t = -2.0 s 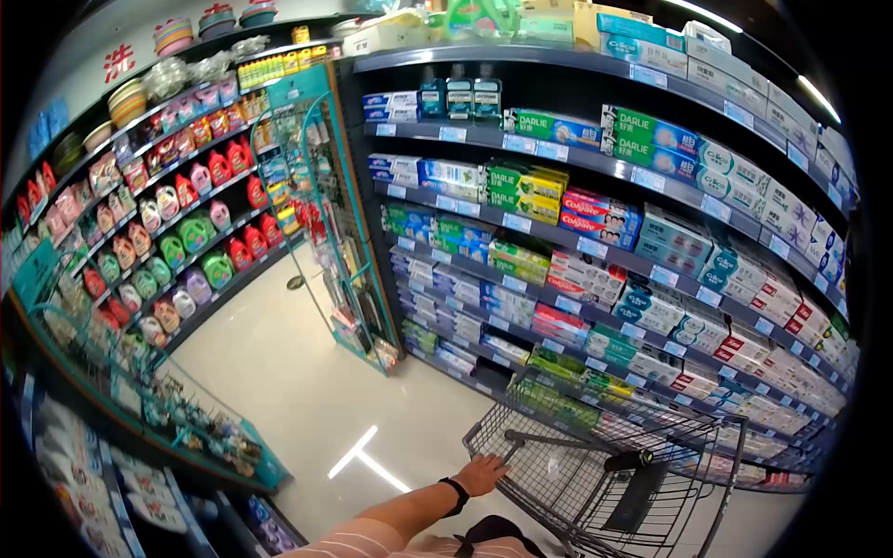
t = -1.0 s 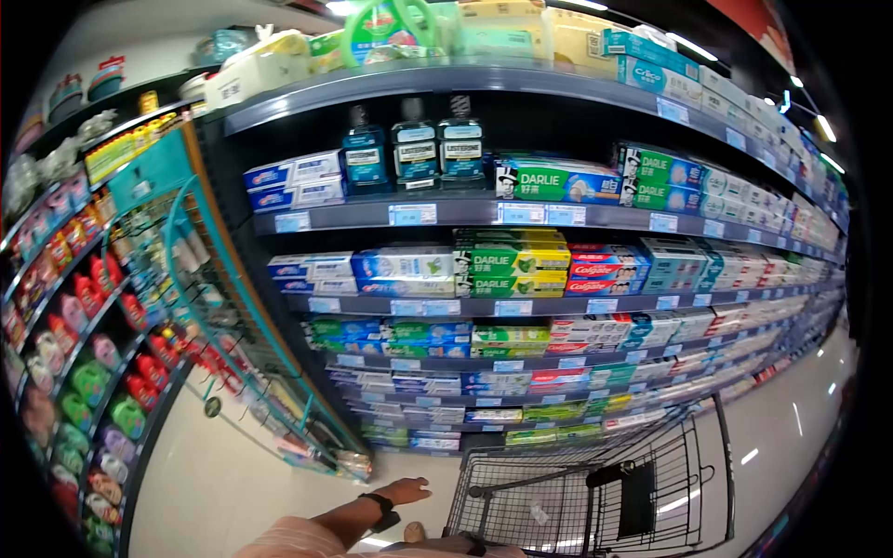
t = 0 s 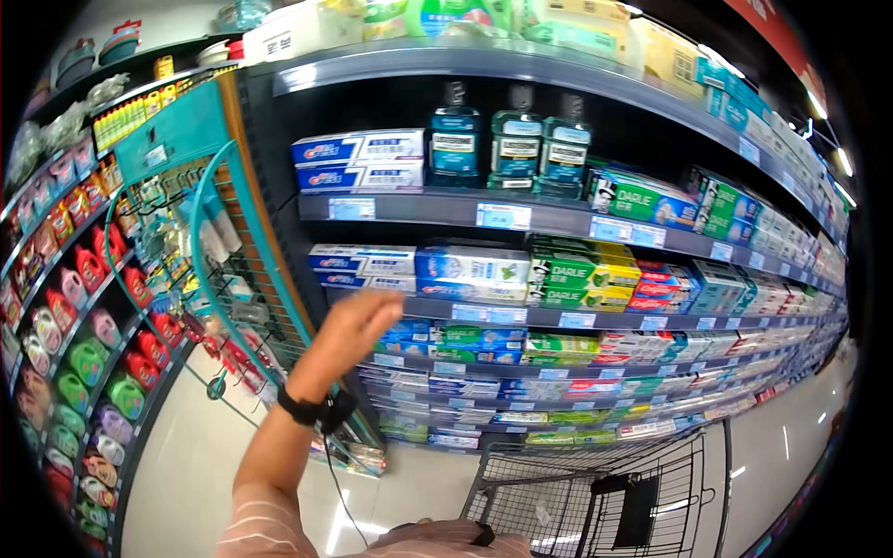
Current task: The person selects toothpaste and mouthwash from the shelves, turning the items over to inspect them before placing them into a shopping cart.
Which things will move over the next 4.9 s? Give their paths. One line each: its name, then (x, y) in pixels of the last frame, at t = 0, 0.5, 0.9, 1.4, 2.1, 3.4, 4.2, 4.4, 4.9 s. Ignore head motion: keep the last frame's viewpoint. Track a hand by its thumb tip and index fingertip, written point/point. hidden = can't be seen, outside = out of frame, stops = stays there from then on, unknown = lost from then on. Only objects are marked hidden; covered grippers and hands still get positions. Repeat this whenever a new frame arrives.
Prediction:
blue and white Crest toothpaste box: (359, 146) (359, 146) (367, 147) (368, 148) (366, 147) (432, 316) (431, 315) (424, 319) (421, 327)

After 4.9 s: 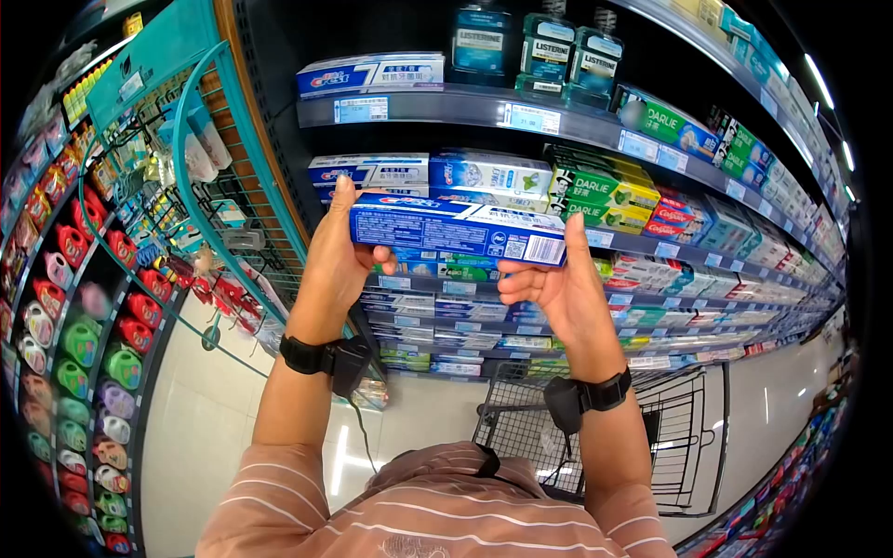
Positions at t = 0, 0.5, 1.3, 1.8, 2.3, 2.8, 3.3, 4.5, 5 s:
blue and white Crest toothpaste box: (458, 230) (451, 233) (449, 234) (451, 226) (460, 215) (470, 219) (472, 217) (498, 228) (508, 226)
left hand: (339, 177)/(387, 197) (330, 179)/(378, 199) (336, 181)/(372, 193) (341, 178)/(387, 187) (352, 169)/(377, 155) (371, 151)/(374, 116) (374, 149)/(378, 115) (392, 86)/(364, 50) (384, 88)/(365, 44)
right hand: (584, 216)/(517, 231) (574, 216)/(510, 237) (563, 219)/(503, 239) (552, 228)/(511, 231) (549, 237)/(528, 217) (553, 238)/(527, 227) (553, 236)/(530, 226) (590, 239)/(567, 217) (598, 244)/(576, 223)

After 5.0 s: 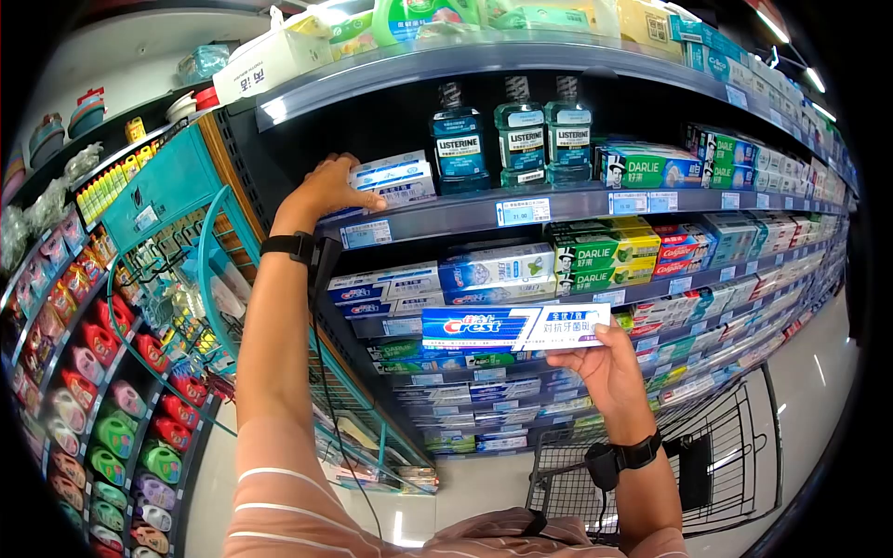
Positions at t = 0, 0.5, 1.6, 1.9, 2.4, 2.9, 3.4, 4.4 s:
blue and white Crest toothpaste box: (516, 328) (517, 337) (696, 458) (680, 479) (672, 485) (654, 494) (647, 499) (651, 502)
blue and white Crest toothpaste box: (373, 184) (359, 176) (648, 464) (645, 495) (645, 499) (640, 499) (645, 493) (650, 494)
left hand: (381, 211)/(356, 165) (365, 203)/(335, 159) (645, 480)/(654, 454) (642, 498)/(655, 486) (655, 494)/(659, 492) (646, 491)/(634, 492) (648, 491)/(635, 490) (659, 485)/(645, 492)
right hand: (601, 325)/(578, 307) (600, 329)/(576, 309) (712, 473)/(714, 470) (698, 485)/(699, 486) (687, 485)/(690, 488) (660, 506)/(670, 502) (649, 518)/(654, 518) (655, 519)/(662, 518)

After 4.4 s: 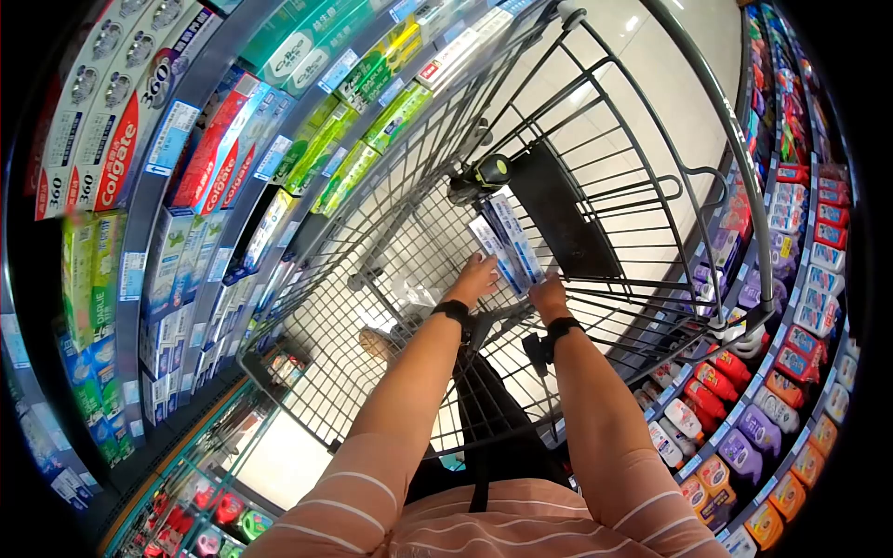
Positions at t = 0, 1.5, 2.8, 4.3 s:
blue and white Crest toothpaste box: (513, 240) outside stops
blue and white Crest toothpaste box: (497, 254) (381, 492) stops

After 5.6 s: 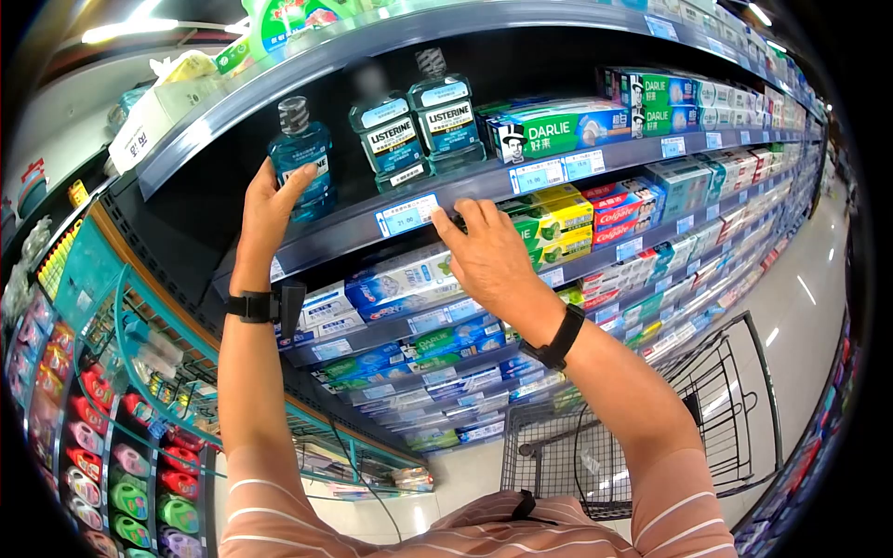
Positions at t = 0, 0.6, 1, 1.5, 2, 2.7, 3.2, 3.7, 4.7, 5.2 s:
blue Listerine mouthwash bottle: (303, 165) (355, 249) (452, 298) (489, 325) (506, 331) (511, 354) (508, 365) (500, 366) (497, 359) (492, 366)
left hand: (311, 166)/(307, 159) (345, 245)/(358, 227) (434, 294)/(454, 275) (448, 277)/(496, 248) (473, 294)/(521, 251) (521, 293)/(561, 313) (529, 314)/(562, 331) (518, 322)/(552, 330) (491, 302)/(556, 304) (494, 320)/(542, 303)
right hand: (461, 252)/(441, 213) (453, 256)/(400, 279) (511, 321)/(456, 324) (482, 394)/(550, 317) (494, 407)/(563, 333) (493, 431)/(541, 374) (490, 437)/(535, 387) (485, 438)/(531, 384) (505, 394)/(535, 329) (516, 397)/(516, 357)

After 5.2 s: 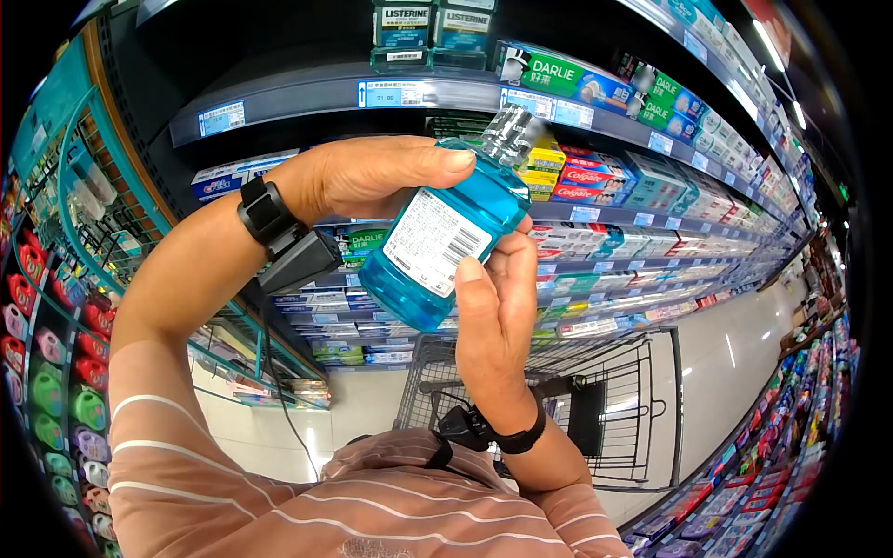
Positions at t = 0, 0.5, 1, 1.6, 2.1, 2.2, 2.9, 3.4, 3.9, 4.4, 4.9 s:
blue Listerine mouthwash bottle: (448, 230) (449, 235) (441, 237) (433, 248) (442, 238) (442, 236) (450, 238) (441, 240) (432, 244) (423, 236) (356, 93)
left hand: (477, 160)/(509, 196) (485, 164)/(515, 201) (461, 178)/(493, 196) (447, 203)/(470, 219) (458, 195)/(474, 210) (460, 194)/(475, 210) (464, 194)/(472, 215) (454, 197)/(466, 213) (413, 132)/(465, 185) (414, 135)/(437, 168) (352, 7)/(363, 20)
right hand: (468, 267)/(474, 231) (474, 265)/(481, 230) (463, 258)/(464, 217) (418, 270)/(441, 225) (432, 257)/(445, 218) (432, 256)/(444, 218) (444, 252)/(452, 221) (433, 256)/(443, 222) (450, 250)/(419, 235) (452, 228)/(391, 235) (423, 177)/(374, 171)

